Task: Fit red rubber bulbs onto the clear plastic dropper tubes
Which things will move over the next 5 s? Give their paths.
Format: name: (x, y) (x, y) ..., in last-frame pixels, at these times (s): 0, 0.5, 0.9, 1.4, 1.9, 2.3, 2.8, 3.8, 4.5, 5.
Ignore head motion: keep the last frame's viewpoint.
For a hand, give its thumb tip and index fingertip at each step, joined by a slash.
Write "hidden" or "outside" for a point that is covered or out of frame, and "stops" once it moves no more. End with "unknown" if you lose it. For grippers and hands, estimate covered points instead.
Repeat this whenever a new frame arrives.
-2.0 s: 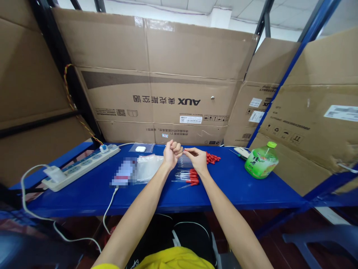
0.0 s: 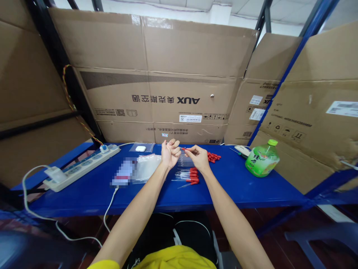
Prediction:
clear dropper tube: (176, 148) (176, 148) (175, 147) (175, 148) (175, 149) (176, 149) (176, 150) (181, 150) (185, 166) (183, 169)
red rubber bulb: (186, 150) (185, 150) (186, 149) (185, 150) (185, 151) (185, 151) (185, 150) (191, 150) (194, 167) (194, 168)
left hand: (168, 138)/(170, 146) (169, 138)/(171, 146) (165, 138)/(170, 145) (168, 139)/(169, 146) (169, 140)/(170, 147) (169, 141)/(170, 148) (169, 141)/(170, 148) (170, 141)/(174, 145) (186, 168)/(187, 166) (181, 166)/(183, 166)
right hand: (185, 151)/(187, 152) (184, 152)/(186, 153) (185, 151)/(186, 149) (185, 151)/(185, 150) (185, 151)/(186, 152) (185, 152)/(185, 152) (185, 152)/(185, 153) (190, 151)/(191, 150) (194, 166)/(195, 166) (208, 150)/(207, 154)

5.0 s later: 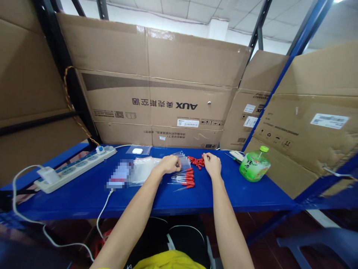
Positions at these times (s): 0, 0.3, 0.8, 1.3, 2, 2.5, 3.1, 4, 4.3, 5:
red rubber bulb: hidden hidden hidden (201, 161) (190, 157) stops
left hand: (178, 169)/(179, 169) (180, 171)/(181, 170) (182, 164)/(182, 164) (184, 155)/(182, 155) (169, 142)/(173, 152) (176, 143)/(174, 152) stops
right hand: (204, 154)/(203, 158) (200, 155)/(199, 160) (197, 167)/(199, 167) (200, 164)/(201, 164) (189, 158)/(189, 157) stops

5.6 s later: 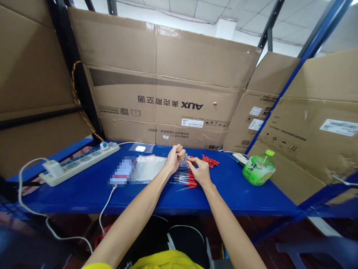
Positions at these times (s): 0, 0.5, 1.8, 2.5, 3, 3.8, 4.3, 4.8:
left hand: (181, 144)/(176, 153) (169, 142)/(177, 151) (174, 144)/(177, 151) (175, 145)/(178, 152) (176, 145)/(179, 152) (171, 141)/(178, 150) (173, 143)/(175, 152) (175, 144)/(177, 152)
right hand: (188, 162)/(187, 161) (189, 160)/(189, 156) (190, 159)/(190, 161) (190, 159)/(190, 160) (190, 159)/(190, 160) (190, 159)/(191, 155) (189, 160)/(190, 159) (191, 159)/(191, 159)

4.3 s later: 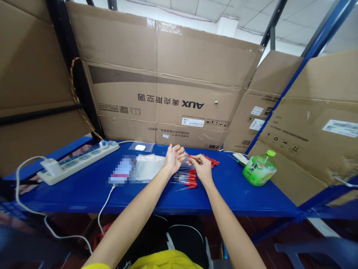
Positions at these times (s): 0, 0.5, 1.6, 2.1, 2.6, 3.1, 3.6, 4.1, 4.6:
clear dropper tube: (180, 154) (181, 155) (181, 153) (180, 154) (181, 155) (181, 154) (182, 159) (183, 169) (182, 170)
red rubber bulb: (190, 157) (191, 157) (192, 155) (191, 155) (192, 156) (191, 155) (193, 159) (193, 169) (192, 171)
left hand: (173, 142)/(175, 151) (175, 143)/(177, 152) (174, 142)/(179, 149) (176, 143)/(176, 150) (178, 144)/(178, 151) (178, 145)/(179, 151) (172, 146)/(175, 151) (183, 169)/(185, 169) (184, 158)/(184, 158)
right hand: (189, 159)/(191, 159) (191, 159)/(192, 159) (192, 158)/(193, 155) (191, 158)/(192, 157) (193, 157)/(192, 157) (192, 157)/(192, 156) (193, 161)/(193, 159) (194, 166)/(193, 169) (211, 159)/(210, 157)

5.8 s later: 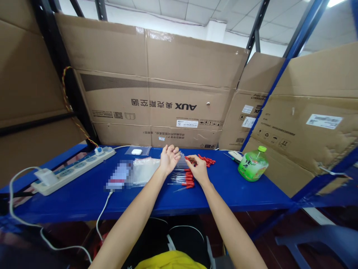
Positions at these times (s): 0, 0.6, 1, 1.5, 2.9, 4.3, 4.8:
clear dropper tube: (175, 154) (179, 154) (179, 154) (179, 155) (177, 156) (180, 156) (180, 170)
red rubber bulb: (187, 158) (188, 158) (188, 157) (187, 158) (187, 158) (190, 158) (189, 170)
left hand: (169, 143)/(171, 152) (175, 143)/(175, 152) (176, 144)/(175, 152) (176, 144)/(176, 152) (172, 146)/(171, 154) (172, 149)/(173, 152) (183, 169)/(182, 169)
right hand: (187, 160)/(186, 159) (188, 159)/(188, 160) (188, 159)/(188, 160) (188, 158)/(188, 160) (187, 160)/(188, 160) (190, 159)/(189, 159) (191, 161)/(191, 167)

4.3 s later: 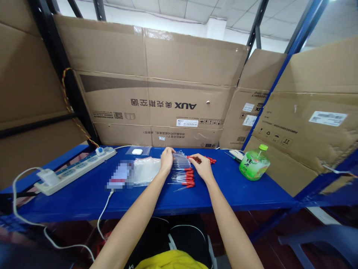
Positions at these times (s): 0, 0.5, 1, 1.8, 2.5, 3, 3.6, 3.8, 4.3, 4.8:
clear dropper tube: (180, 155) (180, 169) (179, 171) hidden hidden hidden hidden hidden hidden hidden
red rubber bulb: (190, 158) (189, 170) (189, 170) hidden hidden hidden hidden hidden hidden hidden
clear dropper tube: hidden hidden (178, 156) (174, 154) (170, 154) (171, 154) (176, 154) (178, 153) stops
red rubber bulb: hidden hidden hidden (202, 157) (201, 155) (202, 156) (187, 157) stops
left hand: (171, 148)/(173, 151) (183, 168)/(182, 168) (183, 159)/(180, 159) (172, 143)/(173, 151) (164, 146)/(168, 151) (164, 146)/(168, 152) (171, 145)/(172, 155) (175, 146)/(172, 155) (176, 145)/(175, 154) (176, 146)/(175, 154)
right hand: (190, 159)/(189, 158) (192, 160)/(191, 166) (205, 158)/(204, 158) (203, 155)/(202, 156) (202, 157)/(202, 157) (204, 156)/(201, 155) (185, 159)/(187, 158) (186, 158)/(187, 156) (188, 157)/(187, 156) (190, 157)/(187, 156)

